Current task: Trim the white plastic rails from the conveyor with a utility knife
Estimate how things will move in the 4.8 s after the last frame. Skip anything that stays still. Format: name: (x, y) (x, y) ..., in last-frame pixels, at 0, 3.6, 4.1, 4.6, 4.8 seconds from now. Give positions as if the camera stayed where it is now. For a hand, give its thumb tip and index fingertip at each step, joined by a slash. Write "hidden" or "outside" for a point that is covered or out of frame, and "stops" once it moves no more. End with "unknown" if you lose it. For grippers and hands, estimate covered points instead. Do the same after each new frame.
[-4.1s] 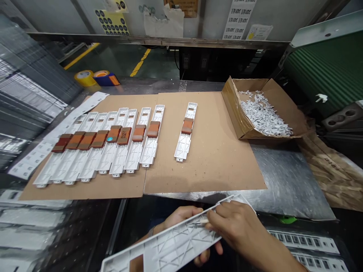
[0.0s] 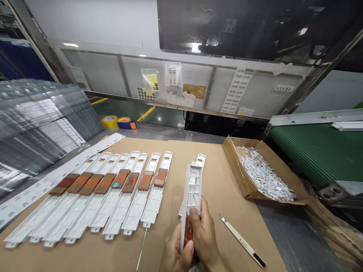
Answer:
white ribbed plastic rail: (192, 212) hidden (171, 192) stops
orange-brown taped block: (188, 230) hidden hidden (174, 180) (174, 180)
utility knife: (243, 242) (243, 242) (243, 242) (243, 242) (238, 235)
white slotted plastic rail: hidden outside (336, 144) (207, 219) (208, 236)
right hand: (193, 207)/(194, 195) outside (311, 172)/(306, 164) unknown

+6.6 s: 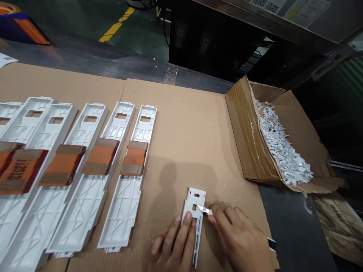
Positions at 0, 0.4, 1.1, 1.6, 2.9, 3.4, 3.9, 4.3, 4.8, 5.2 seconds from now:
utility knife: (235, 224) (235, 211) (225, 182) (201, 169) (235, 240) (234, 231) (231, 230) (235, 234) (238, 235) (268, 242)
white slotted plastic rail: (189, 240) (189, 239) (189, 236) hidden (185, 247) (187, 240) (187, 239) (187, 239) (186, 242) (187, 255)
left hand: (188, 245)/(196, 222) (188, 245)/(196, 223) (193, 239)/(196, 223) unknown
right hand: (212, 217)/(212, 209) (215, 206)/(216, 208) (210, 192)/(214, 193) (197, 183)/(203, 187) (228, 233)/(220, 224) (216, 221)/(212, 217) (212, 218)/(211, 218) (214, 220)/(213, 218) (225, 224)/(220, 218) (265, 240)/(253, 227)

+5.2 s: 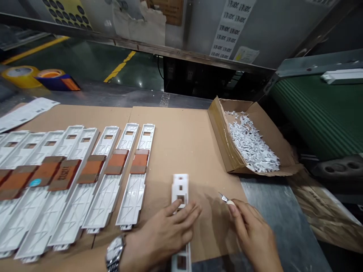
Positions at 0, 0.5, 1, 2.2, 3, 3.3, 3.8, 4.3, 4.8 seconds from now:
utility knife: (239, 211) (247, 218) (222, 211) (227, 213) (220, 182) (206, 175) (210, 179) (227, 208) (221, 197)
white slotted plastic rail: (181, 227) (179, 219) (179, 219) (180, 217) (181, 217) (182, 214) (181, 215) (181, 217) (167, 225)
left hand: (189, 236)/(192, 226) (168, 243)/(182, 216) (189, 232)/(183, 226) (183, 225)/(183, 228) (181, 224)/(185, 231) (181, 221)/(184, 230) (180, 224)/(184, 230) (181, 225)/(184, 231) (166, 214)/(166, 205)
right hand: (234, 208)/(231, 204) (245, 219)/(240, 213) (203, 199)/(203, 200) (198, 193)/(203, 198) (199, 183)/(202, 182) (191, 173)/(197, 176) (191, 182)/(195, 181) (205, 192)/(206, 195) (218, 204)/(217, 193)

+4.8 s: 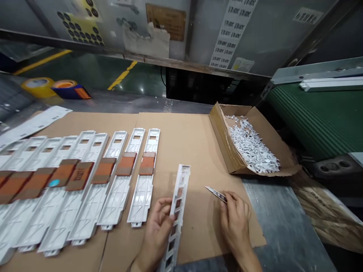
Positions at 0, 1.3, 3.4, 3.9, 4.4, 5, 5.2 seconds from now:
utility knife: (224, 199) (231, 207) stops
white slotted plastic rail: (176, 221) outside hidden hidden hidden hidden hidden
white ribbed plastic rail: (336, 84) (336, 84) (242, 168) (199, 267) outside outside outside
right hand: (222, 203)/(221, 193) outside unknown

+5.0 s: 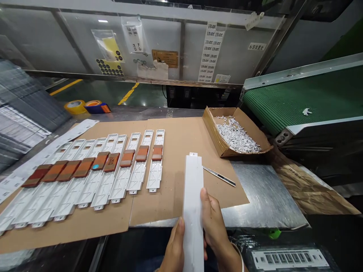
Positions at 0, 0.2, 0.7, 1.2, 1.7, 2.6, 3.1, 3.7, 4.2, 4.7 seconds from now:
utility knife: (220, 176) (220, 176) (220, 176) (218, 178) (210, 231) (195, 262) (194, 259) (198, 259) (216, 234) (212, 229)
white ribbed plastic rail: (193, 215) (191, 213) (187, 207) (178, 204) (151, 191) (148, 191) (148, 192) (148, 183) (136, 186) (135, 186)
left hand: (181, 214)/(203, 234) (178, 209)/(202, 233) (176, 199)/(199, 222) (169, 192)/(189, 210) (140, 173)/(155, 175) (136, 176)/(148, 167) (136, 177)/(148, 167) (139, 178)/(148, 169) (159, 190)/(132, 173) (160, 193)/(136, 175)
right hand: (201, 189)/(197, 206) (199, 187)/(195, 202) (190, 193)/(186, 182) (216, 176)/(214, 178) (206, 232)/(199, 222) (190, 256)/outside (190, 255)/outside (198, 260)/(191, 269) (213, 234)/(210, 213) (209, 230)/(207, 213)

